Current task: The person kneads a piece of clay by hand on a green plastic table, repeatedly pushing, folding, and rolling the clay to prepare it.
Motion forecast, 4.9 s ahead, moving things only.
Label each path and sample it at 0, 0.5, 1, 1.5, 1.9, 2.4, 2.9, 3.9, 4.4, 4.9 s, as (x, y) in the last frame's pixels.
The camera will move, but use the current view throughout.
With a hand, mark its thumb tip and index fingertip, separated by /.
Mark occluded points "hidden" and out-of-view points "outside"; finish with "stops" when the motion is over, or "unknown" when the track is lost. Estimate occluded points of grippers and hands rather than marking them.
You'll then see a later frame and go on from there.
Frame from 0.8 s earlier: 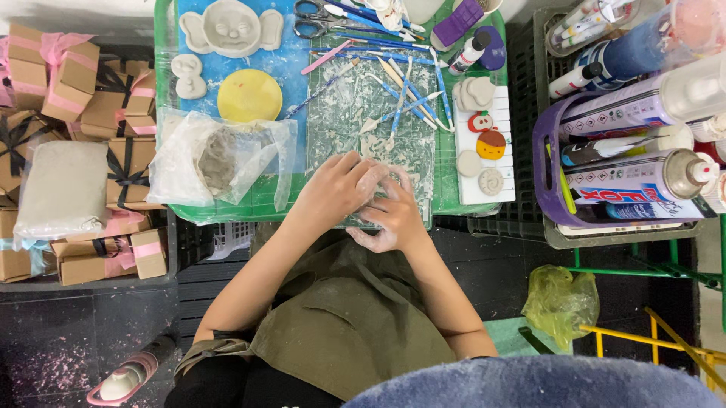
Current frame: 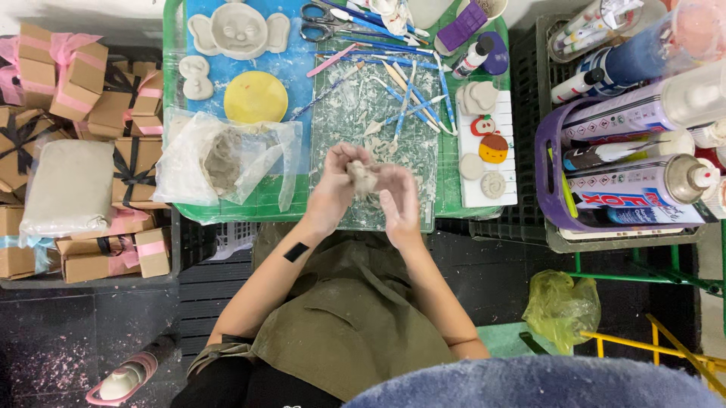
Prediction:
small lump of gray clay: (362, 178) (406, 185) (408, 192) (361, 206) (444, 197) (391, 176) (379, 188) (437, 190) (438, 180) (434, 201)
left hand: (357, 175)/(357, 155) (365, 185)/(367, 153) (359, 176)/(354, 142) (346, 165)/(343, 135) (319, 161)/(320, 138) (383, 204)/(381, 167) (370, 199)/(369, 181) (297, 184)/(300, 172) (208, 168)/(208, 156) (283, 175)/(284, 162)
right hand: (381, 187)/(381, 172) (431, 164)/(411, 175) (414, 173)/(411, 173) (352, 223)/(360, 187) (487, 173)/(451, 205) (412, 180)/(391, 145) (384, 190)/(379, 180) (430, 182)/(448, 157) (455, 172)/(438, 156) (468, 180)/(440, 208)

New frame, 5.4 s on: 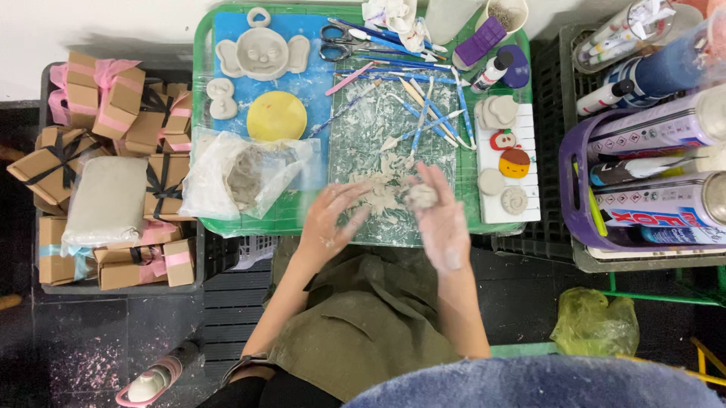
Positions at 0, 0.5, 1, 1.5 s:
small lump of gray clay: (421, 196) (378, 215) (341, 182) hidden
left hand: (368, 210)/(368, 188) (382, 232)/(376, 202) (361, 183)/(356, 171) (358, 136)/(364, 107)
right hand: (461, 202)/(430, 170) (387, 225)/(382, 197) (413, 193)/(411, 175) (436, 126)/(435, 112)

